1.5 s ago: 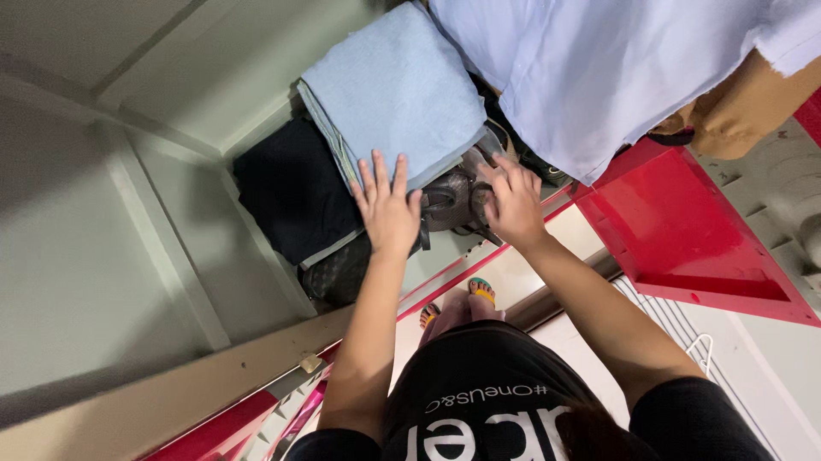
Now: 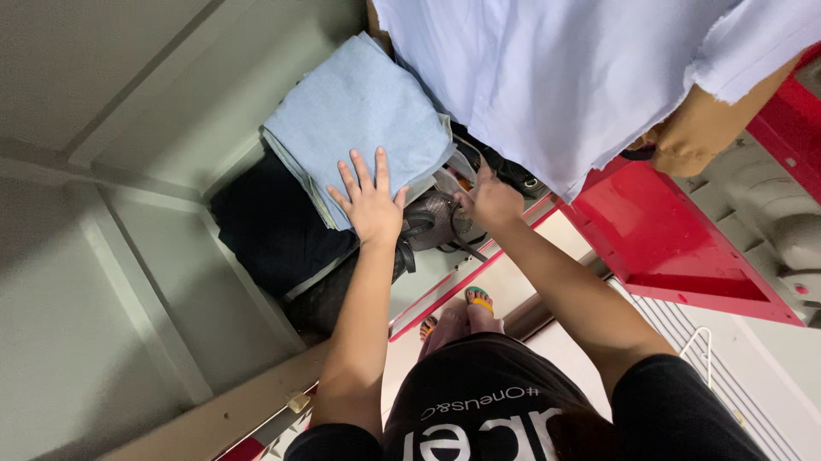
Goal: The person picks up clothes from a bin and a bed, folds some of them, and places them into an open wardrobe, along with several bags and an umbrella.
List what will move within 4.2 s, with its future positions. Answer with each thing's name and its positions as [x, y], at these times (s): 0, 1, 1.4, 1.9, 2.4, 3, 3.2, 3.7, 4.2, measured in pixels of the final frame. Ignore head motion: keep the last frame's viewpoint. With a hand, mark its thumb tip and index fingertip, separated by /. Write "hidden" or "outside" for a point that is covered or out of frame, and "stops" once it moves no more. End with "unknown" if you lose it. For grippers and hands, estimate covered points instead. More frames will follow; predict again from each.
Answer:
dark brown handbag with loop handles: [434, 220] [442, 221] [445, 223] [441, 222] [436, 231] [435, 229] [413, 234] stops
translucent gray pouch: [458, 172] [457, 183] [459, 184] [466, 185] [460, 190] [445, 188] stops
folded black garment: [272, 224] [272, 224] [272, 224] [272, 224] [272, 224] [272, 224] [272, 224] [271, 224] [230, 220]
left hand: [405, 192]/[380, 150] [436, 226]/[425, 198] [426, 229]/[423, 214] [419, 229]/[418, 216] [428, 237]/[439, 204] [439, 225]/[428, 193] [405, 238]/[384, 230] [319, 247]/[324, 250] [227, 227]/[226, 230]
right hand: [460, 195]/[486, 170] [470, 210]/[479, 189] [475, 214]/[483, 198] [473, 217]/[491, 201] [475, 219]/[487, 172] [452, 194]/[458, 163] [426, 188]/[426, 176] [423, 203]/[420, 193] [456, 198]/[450, 191]

